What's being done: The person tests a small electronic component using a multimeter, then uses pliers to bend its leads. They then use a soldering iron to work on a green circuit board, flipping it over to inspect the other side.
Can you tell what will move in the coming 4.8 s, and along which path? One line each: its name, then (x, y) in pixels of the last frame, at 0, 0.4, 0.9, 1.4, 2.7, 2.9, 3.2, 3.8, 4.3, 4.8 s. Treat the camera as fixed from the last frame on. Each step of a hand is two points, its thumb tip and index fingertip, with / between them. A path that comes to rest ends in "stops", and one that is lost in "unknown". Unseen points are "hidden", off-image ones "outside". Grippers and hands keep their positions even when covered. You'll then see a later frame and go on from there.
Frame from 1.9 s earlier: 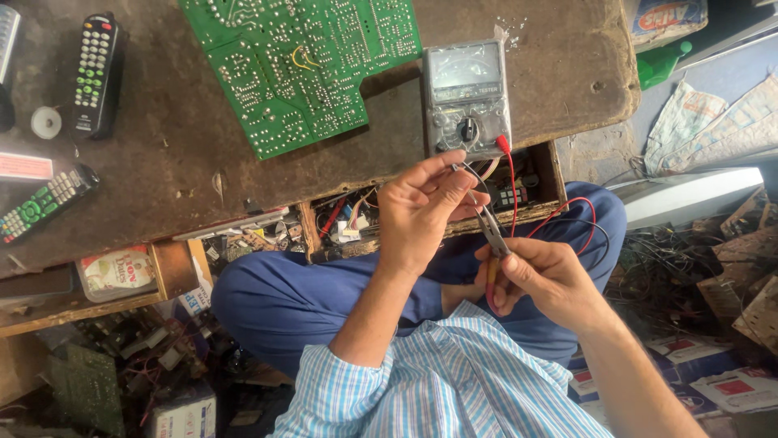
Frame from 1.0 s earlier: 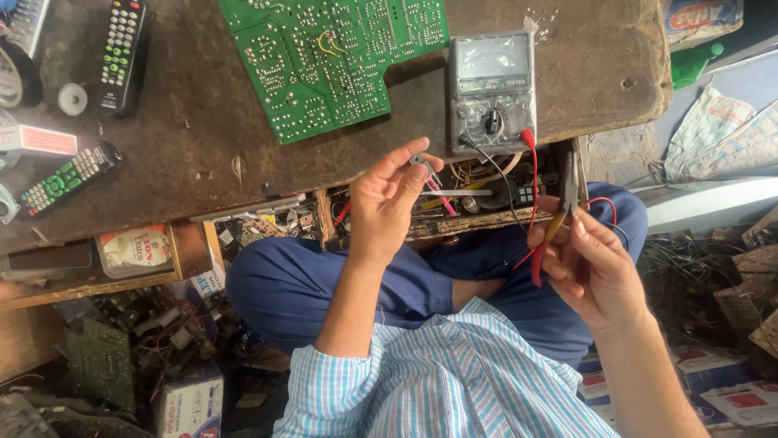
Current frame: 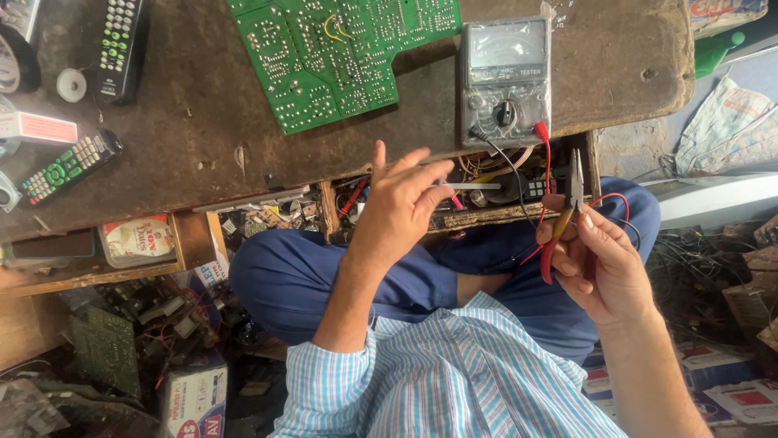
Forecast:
small three-legged transistor: (431, 157) (440, 164) (447, 165) (456, 164) (466, 168) (465, 168) (467, 168) (468, 165) (474, 167) (467, 163)
needle-nose pliers with red and yellow handles: (570, 213) (508, 238) (493, 243) (494, 240) (496, 238) (496, 238) (497, 236) (516, 248) (508, 242) (508, 242)
left hand: (451, 191)/(449, 169) (441, 167)/(446, 144) (446, 170)/(452, 139) (460, 172)/(462, 143) (472, 178)/(471, 150) (471, 178)/(471, 152) (476, 177)/(474, 153) (469, 172)/(474, 143) (474, 175)/(483, 146) (466, 168)/(477, 141)
right hand: (590, 216)/(554, 198) (510, 251)/(488, 236) (501, 253)/(475, 242) (503, 249)/(475, 241) (506, 245)/(477, 239) (505, 244)/(477, 239) (506, 238)/(480, 247) (506, 267)/(495, 266) (515, 246)/(492, 262) (518, 244)/(492, 261)

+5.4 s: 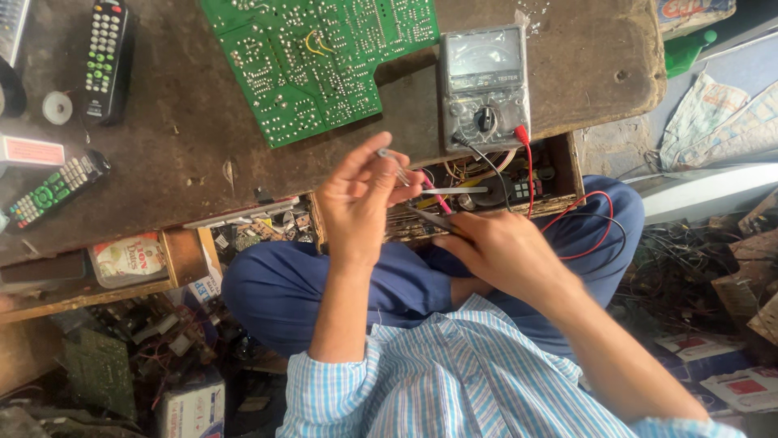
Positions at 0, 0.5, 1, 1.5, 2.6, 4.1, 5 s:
small three-legged transistor: (389, 159) (381, 163) (425, 174) (411, 161) (467, 173) hidden (460, 193)
needle-nose pliers with red and yellow handles: (447, 226) (418, 208) (418, 208) (418, 208) hidden hidden hidden
test probe with black lead: hidden hidden hidden (523, 226) (499, 221) (511, 210) (508, 214)
test probe with red lead: hidden hidden hidden (540, 257) (515, 226) (529, 227) (528, 229)
left hand: (391, 164)/(389, 136) (388, 169)/(379, 141) (429, 177)/(428, 152) (422, 161)/(418, 142) (469, 180)/(470, 158) (474, 194)/(472, 185) (475, 198)/(471, 181)
right hand: (439, 242)/(451, 231) (590, 238)/(585, 217) (504, 276)/(502, 271) (544, 252)/(533, 229) (519, 234)/(517, 220) (499, 207)/(510, 195) (491, 210)/(502, 200)

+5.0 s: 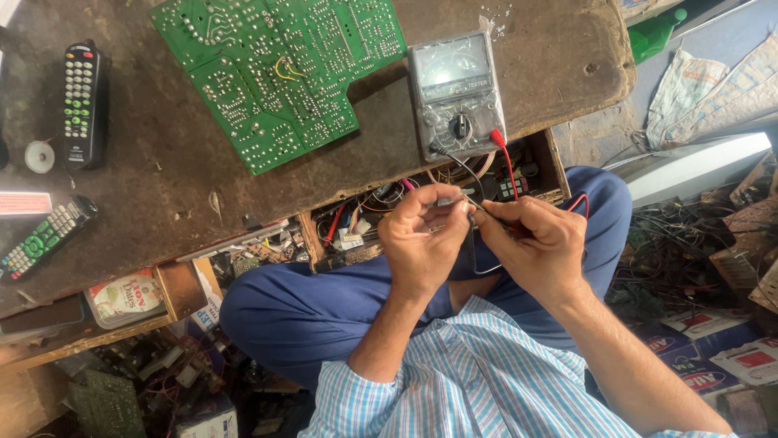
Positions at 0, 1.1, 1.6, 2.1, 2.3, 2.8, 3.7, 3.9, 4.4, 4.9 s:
right hand: (479, 215)/(488, 205) (482, 212)/(490, 205) (483, 213)/(492, 204) (492, 206)/(499, 199) (489, 206)/(496, 199) (487, 208)/(494, 201) (498, 206)/(505, 201) stops

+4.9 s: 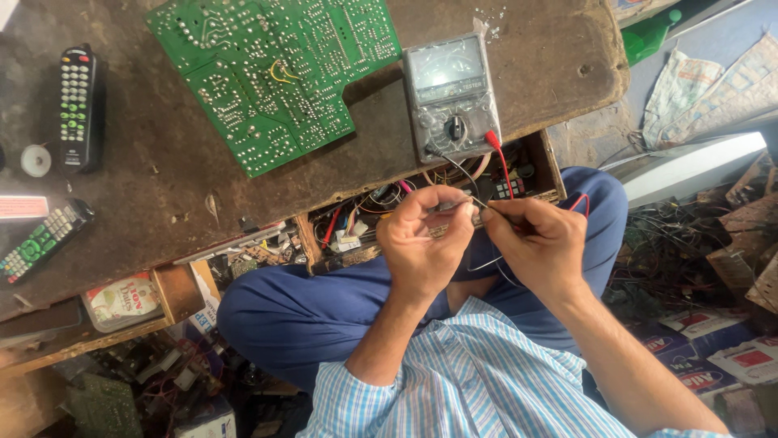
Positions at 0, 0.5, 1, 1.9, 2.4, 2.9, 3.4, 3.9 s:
small three-legged transistor: (447, 206) (443, 199) (442, 205) (442, 198) (438, 195) (453, 203) (437, 176) (447, 192)
test probe with black lead: (500, 214) (498, 214) (493, 217) (474, 232) (547, 184) (597, 173) (575, 190) (553, 197)
test probe with red lead: (518, 227) (514, 229) (512, 229) (487, 277) (523, 232) (563, 210) (555, 227) (533, 235)
left hand: (465, 206)/(459, 194) (462, 201)/(452, 186) (459, 210)/(451, 193) (461, 199)/(452, 182) (458, 200)/(448, 177) (473, 200)/(463, 175) (440, 183)/(438, 168) (464, 201)/(455, 176)
right hand: (490, 211)/(496, 206) (484, 211)/(491, 200) (482, 213)/(486, 202) (474, 290)/(463, 281) (525, 238)/(516, 221) (560, 220)/(554, 192) (554, 235)/(543, 214) (528, 255)/(522, 233)

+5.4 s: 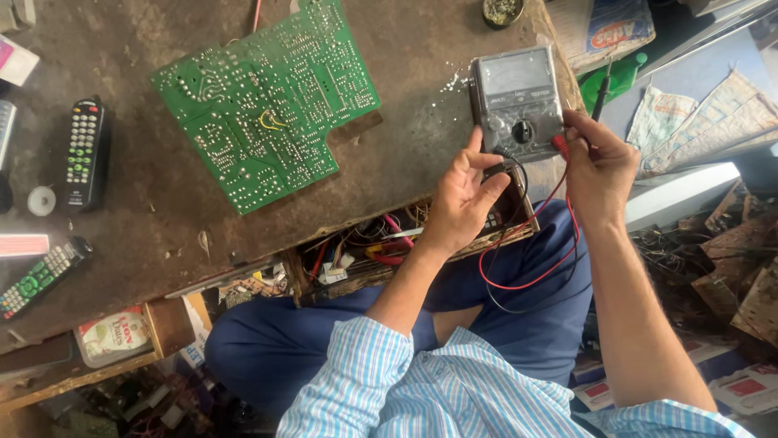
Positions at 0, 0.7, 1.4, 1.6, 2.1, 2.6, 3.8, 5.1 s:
small three-legged transistor: (492, 170) (383, 192) (362, 200) stops
grey analog multimeter: (519, 105) (496, 117) stops
test probe with black lead: (601, 100) (488, 219) (434, 268) (419, 281) (479, 334) (426, 221) (439, 208) (417, 251)
test probe with red lead: (576, 137) (475, 248) hidden hidden hidden (305, 185) (306, 175) (342, 195)
left hand: (507, 175)/(502, 157) (384, 195)/(382, 174) (403, 310)/(415, 292) (413, 281)/(417, 277) (321, 212)/(321, 197) (319, 164)/(324, 163) (319, 174)/(312, 157) (354, 194)/(347, 184)
right hand: (573, 124)/(566, 107) (481, 260)/(488, 261) (429, 314)/(437, 305) (412, 313)/(420, 305) (457, 375)/(467, 358) (405, 212)/(404, 189) (413, 196)/(414, 183) (395, 226)/(389, 216)

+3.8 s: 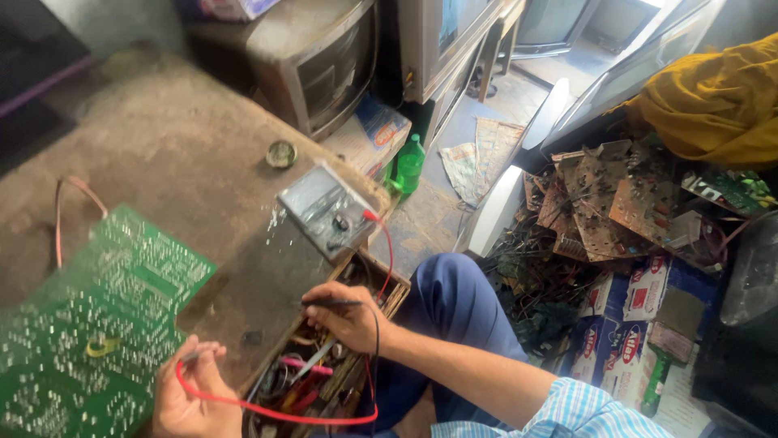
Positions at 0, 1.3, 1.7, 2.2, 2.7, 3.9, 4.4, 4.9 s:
test probe with black lead: (337, 303) (338, 352) (334, 342) (327, 348) (320, 354) (316, 357) (318, 355) (322, 351)
test probe with red lead: (192, 356) (238, 350) (249, 357) stops
left hand: (206, 346)/(191, 335) (251, 341)/(237, 336) (256, 346)/(245, 336) (260, 351)/(250, 338) (256, 348)/(246, 336) stops
right hand: (308, 307)/(302, 296) (307, 343)/(294, 338) (307, 340)/(301, 335) (302, 348)/(297, 340) (292, 349)/(291, 346) (290, 358)/(287, 351) (292, 351)/(291, 348) (291, 347)/(291, 345)

